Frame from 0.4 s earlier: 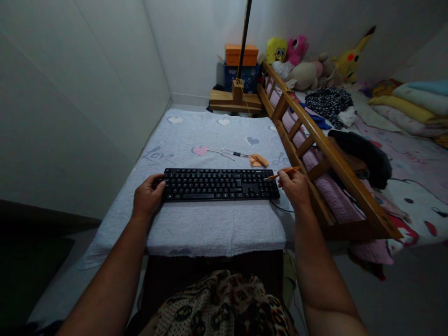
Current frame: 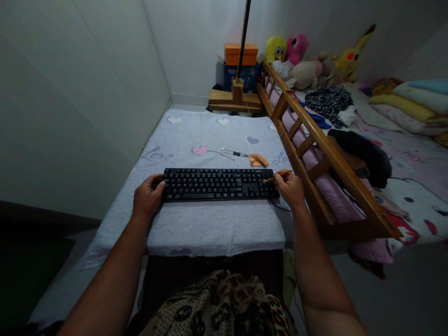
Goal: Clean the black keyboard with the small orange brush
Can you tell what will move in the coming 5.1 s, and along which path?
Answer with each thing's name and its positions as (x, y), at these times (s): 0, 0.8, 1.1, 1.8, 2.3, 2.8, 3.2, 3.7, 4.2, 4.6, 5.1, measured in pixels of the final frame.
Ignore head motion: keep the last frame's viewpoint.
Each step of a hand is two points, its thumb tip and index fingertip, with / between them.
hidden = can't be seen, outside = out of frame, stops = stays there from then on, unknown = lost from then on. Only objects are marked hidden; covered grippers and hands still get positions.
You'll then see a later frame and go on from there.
small orange brush: (277, 176) (276, 182) (286, 181) (287, 181) (279, 183) (286, 186) (281, 186) (287, 186) (285, 172) (278, 171) (280, 181)
right hand: (275, 174)/(273, 177) (275, 178)/(273, 182) (283, 179)/(281, 181) (285, 179)/(283, 182) (277, 180)/(276, 183) (283, 182)/(282, 186) (278, 183)/(277, 186) (285, 183)/(283, 186) (283, 169)/(279, 172) (276, 168)/(272, 173) (278, 178)/(275, 185)

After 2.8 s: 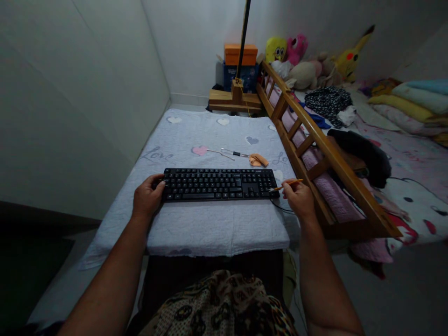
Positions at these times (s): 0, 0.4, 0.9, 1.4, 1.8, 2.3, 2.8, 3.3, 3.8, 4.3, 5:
small orange brush: (286, 186) (281, 186) (287, 186) (284, 172) (278, 171) (280, 181) (286, 179) (278, 176) (285, 190) (284, 171) (291, 188)
right hand: (283, 182)/(282, 186) (278, 183)/(277, 186) (285, 183)/(283, 186) (282, 169)/(279, 172) (276, 168)/(272, 173) (278, 178)/(275, 185) (284, 175)/(281, 182) (277, 173)/(273, 178) (285, 184)/(284, 193) (283, 168)/(279, 172) (288, 183)/(288, 193)

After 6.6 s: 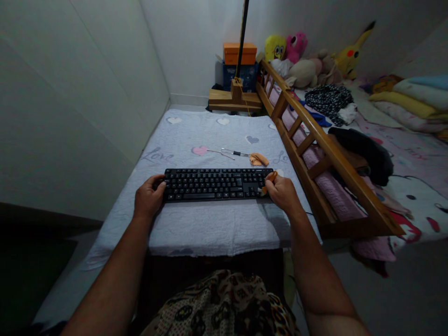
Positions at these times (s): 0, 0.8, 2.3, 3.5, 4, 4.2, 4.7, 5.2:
right hand: (267, 179)/(265, 186) (267, 178)/(263, 181) (264, 188)/(262, 189) (270, 183)/(268, 185) (258, 182)/(255, 185) (259, 183)/(257, 188) (261, 186)/(258, 191) (265, 181)/(263, 186)

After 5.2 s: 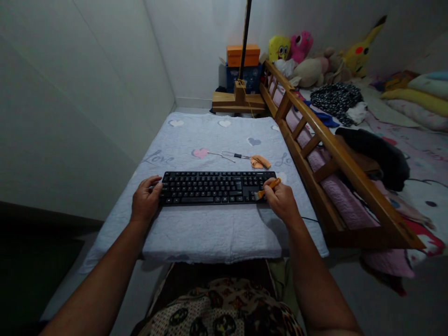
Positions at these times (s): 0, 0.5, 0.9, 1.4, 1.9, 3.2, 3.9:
small orange brush: (267, 189) (260, 180) (264, 183) (266, 188) (268, 189) (265, 200) (274, 204)
right hand: (266, 185)/(263, 191) (257, 182)/(254, 184) (262, 180)/(261, 186) (264, 185)/(262, 190) (266, 186)/(263, 189) (262, 200)/(260, 202) (269, 205)/(265, 206)

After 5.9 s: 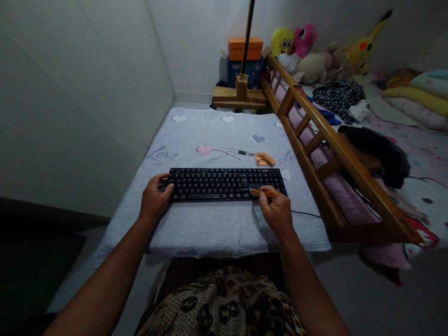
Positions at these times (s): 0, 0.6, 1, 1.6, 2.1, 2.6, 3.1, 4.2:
small orange brush: (264, 193) (263, 196) (268, 190) (268, 190) (273, 185) (274, 187) (280, 189) (268, 184)
right hand: (261, 192)/(257, 195) (261, 193)/(258, 197) (267, 188)/(263, 193) (266, 188)/(262, 192) (271, 183)/(268, 186) (273, 184)/(270, 188) (280, 185)/(276, 190) (267, 181)/(263, 185)

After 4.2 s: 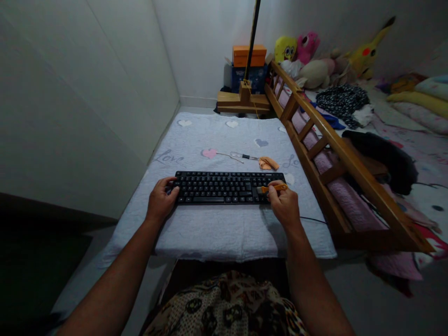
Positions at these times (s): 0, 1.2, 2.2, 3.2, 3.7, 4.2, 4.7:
small orange brush: (272, 189) (277, 183) (263, 173) (266, 178) (268, 173) (266, 174) (268, 177)
left hand: (178, 187)/(177, 180) (178, 187)/(176, 180) (175, 159)/(172, 156) (175, 163)/(174, 161) stops
right hand: (270, 186)/(267, 189) (274, 178)/(273, 184) (261, 170)/(258, 176) (265, 171)/(263, 180) stops

